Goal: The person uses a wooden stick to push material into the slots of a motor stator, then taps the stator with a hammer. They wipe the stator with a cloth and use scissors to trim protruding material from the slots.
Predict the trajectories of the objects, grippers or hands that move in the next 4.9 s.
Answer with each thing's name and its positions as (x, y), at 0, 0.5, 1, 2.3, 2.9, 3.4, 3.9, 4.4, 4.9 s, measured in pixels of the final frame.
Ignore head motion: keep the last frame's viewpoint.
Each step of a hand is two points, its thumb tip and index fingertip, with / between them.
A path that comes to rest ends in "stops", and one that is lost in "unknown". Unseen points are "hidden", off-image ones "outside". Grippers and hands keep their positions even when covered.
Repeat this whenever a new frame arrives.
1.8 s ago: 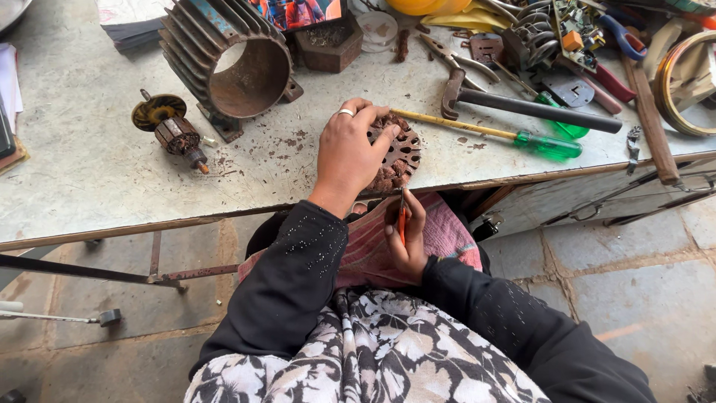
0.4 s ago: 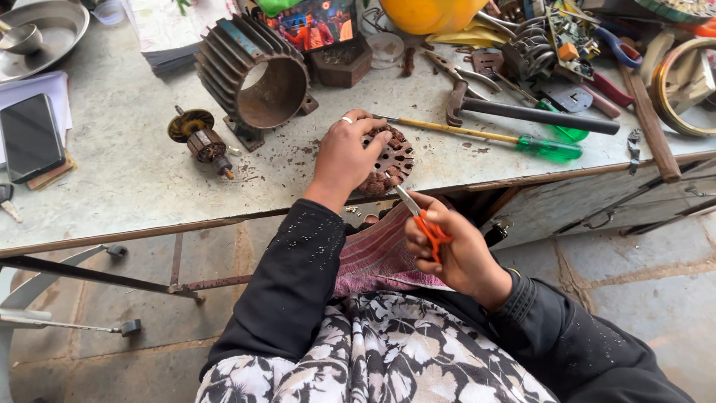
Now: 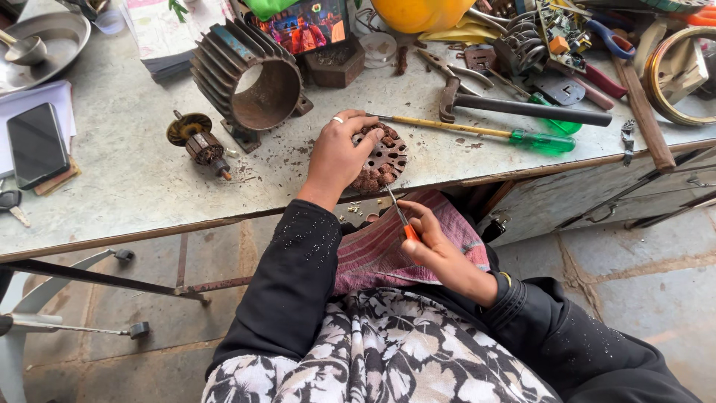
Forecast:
orange-handled scissors: (406, 224) (414, 233) (406, 223) (399, 214) (396, 213) (394, 216) (390, 216) (393, 214) (405, 211)
left hand: (380, 130)/(373, 118) (390, 231)/(381, 219) (396, 242)/(398, 238) (378, 230)/(386, 230) (376, 231)/(382, 224) (372, 230)/(377, 222) (358, 227)/(359, 220) (359, 121)/(356, 108) (360, 134)/(351, 111)
right hand: (406, 243)/(401, 204) (425, 254)/(416, 219) (418, 248)/(411, 223) (417, 225)/(413, 213) (420, 216)/(402, 213) (416, 223)/(389, 215) (401, 234)/(381, 218) (393, 239)/(395, 207) (403, 234)/(411, 199)

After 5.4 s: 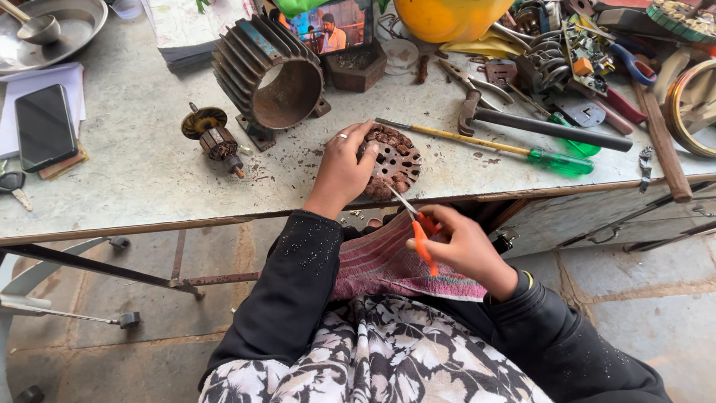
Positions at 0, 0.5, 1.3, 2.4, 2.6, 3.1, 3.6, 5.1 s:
orange-handled scissors: (418, 224) (432, 237) (424, 229) (414, 227) (416, 229) (427, 220) (425, 233) (419, 228)
round copper-wound stator: (381, 161) (392, 169) (389, 166) (385, 169) (384, 172) (388, 173) (391, 175) (386, 167)
left hand: (374, 145)/(368, 121) (380, 151)/(374, 126) (409, 137)/(394, 112) (410, 145)/(395, 137) (408, 143)/(393, 138) (408, 141)/(391, 138) (409, 143)/(395, 140) (405, 137)/(391, 133)
right hand: (412, 244)/(417, 215) (439, 251)/(419, 246) (426, 257)/(436, 215) (414, 252)/(427, 209) (408, 255)/(420, 219) (451, 219)/(410, 235) (429, 247)/(414, 237) (416, 256)/(433, 213)

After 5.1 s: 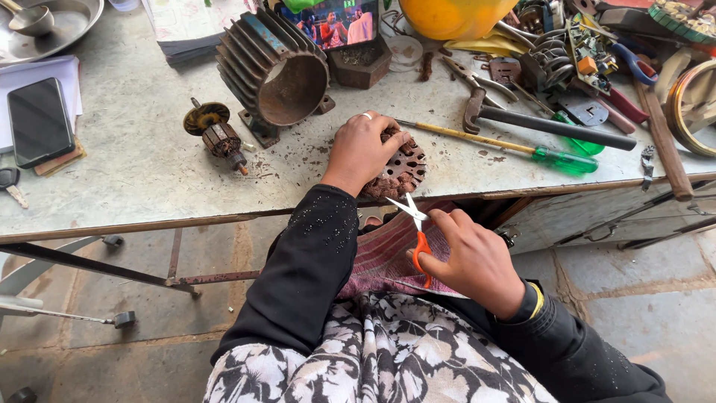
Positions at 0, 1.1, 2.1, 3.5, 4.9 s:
orange-handled scissors: (422, 226) (417, 217) (417, 224) (383, 223) (359, 221)
round copper-wound stator: (387, 165) (383, 165) (384, 168) (358, 157) (358, 157)
left hand: (407, 135)/(393, 131) (403, 134)/(389, 132) (403, 135)/(389, 133) (376, 251)/(358, 229) (374, 246)/(367, 217)
right hand: (418, 254)/(436, 211) (409, 241)/(424, 205) (411, 242)/(408, 225) (384, 232)/(378, 228) (508, 165)/(510, 147)

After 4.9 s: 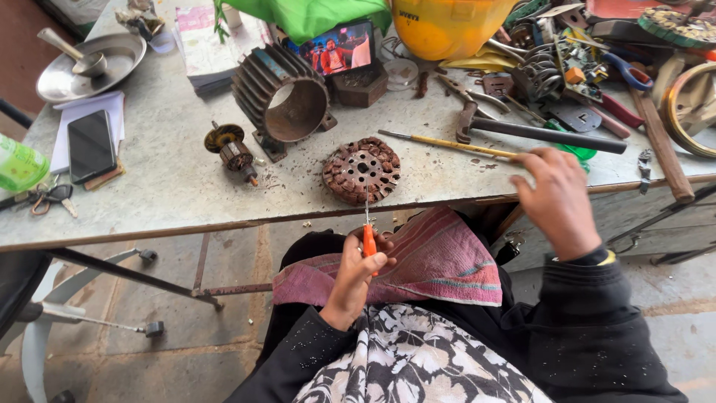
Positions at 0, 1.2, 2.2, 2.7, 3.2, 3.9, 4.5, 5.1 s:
claw hammer with dark handle: (533, 133) (533, 133) (538, 115) (424, 206) (443, 199) (416, 219) (422, 207) (414, 215)
long yellow-shafted screwdriver with green handle: (481, 150) (459, 148) stops
left hand: (381, 256)/(376, 230) (375, 256)/(374, 234) (361, 252)/(369, 240) (377, 250)/(379, 230) (380, 251)/(387, 235) (372, 245)/(376, 234) (369, 245)/(374, 235) (363, 242)/(372, 238)
right hand: (512, 176)/(513, 159) (503, 166)/(509, 154) (569, 144)/(580, 137) (467, 238)/(462, 192) (475, 230)/(478, 199) (449, 238)/(430, 205) (451, 232)/(438, 193) (447, 239)/(432, 202)

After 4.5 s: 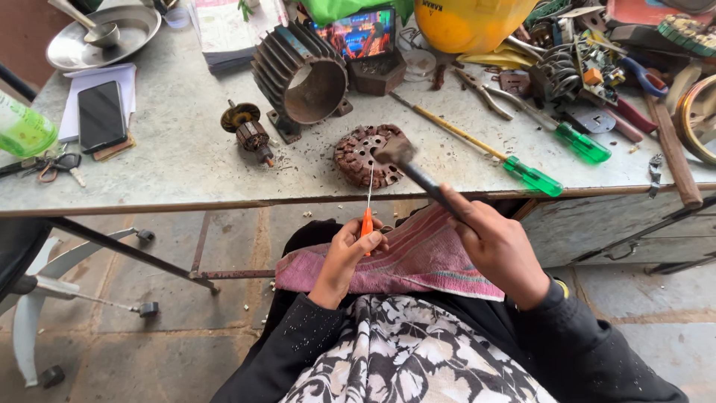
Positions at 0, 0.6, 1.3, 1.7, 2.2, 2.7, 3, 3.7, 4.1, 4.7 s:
orange-handled scissors: (368, 214) (365, 214) (362, 211) (367, 219) (369, 223) (372, 226) (388, 228) (397, 236) stops
claw hammer with dark handle: (439, 195) (433, 201) (428, 199) (433, 197) (434, 200) (464, 177) (539, 155) (553, 153) (554, 156) (555, 161)
long yellow-shafted screwdriver with green handle: (475, 142) (475, 142) (475, 142) (475, 142) (475, 142) (475, 142) (474, 141) (487, 151) stops
left hand: (375, 235)/(379, 227) (369, 232)/(377, 229) (358, 228)/(375, 230) (384, 247)/(378, 234) (374, 258)/(385, 226) (378, 240)/(391, 228) (390, 239)/(407, 235) (400, 246)/(410, 243) (396, 242)/(410, 237) (401, 245)/(407, 230)
right hand: (458, 227)/(448, 187) (454, 232)/(443, 194) (446, 233)/(431, 190) (445, 230)/(434, 187) (440, 230)/(435, 186) (480, 210)/(474, 168) (547, 181)/(550, 145) (561, 174)/(561, 154) (560, 177)/(566, 156) (412, 266)/(409, 234)

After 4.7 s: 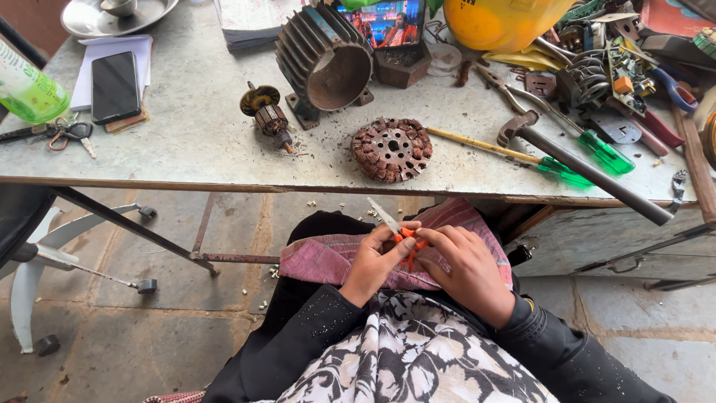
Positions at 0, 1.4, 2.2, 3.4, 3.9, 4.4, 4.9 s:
orange-handled scissors: (401, 233) (424, 229) (452, 231) (450, 243) (445, 240) (448, 240) (458, 232)
round copper-wound stator: (392, 149) (382, 150) (403, 158) (408, 171) stops
left hand: (410, 242)/(417, 227) (361, 184)/(363, 145) (433, 139)/(413, 129) (433, 149)/(429, 142) stops
right hand: (421, 264)/(420, 231) (434, 252)/(427, 221) (457, 250)/(456, 220) (455, 269)/(445, 224) (445, 260)/(442, 219) (448, 256)/(442, 219) (461, 256)/(451, 218)

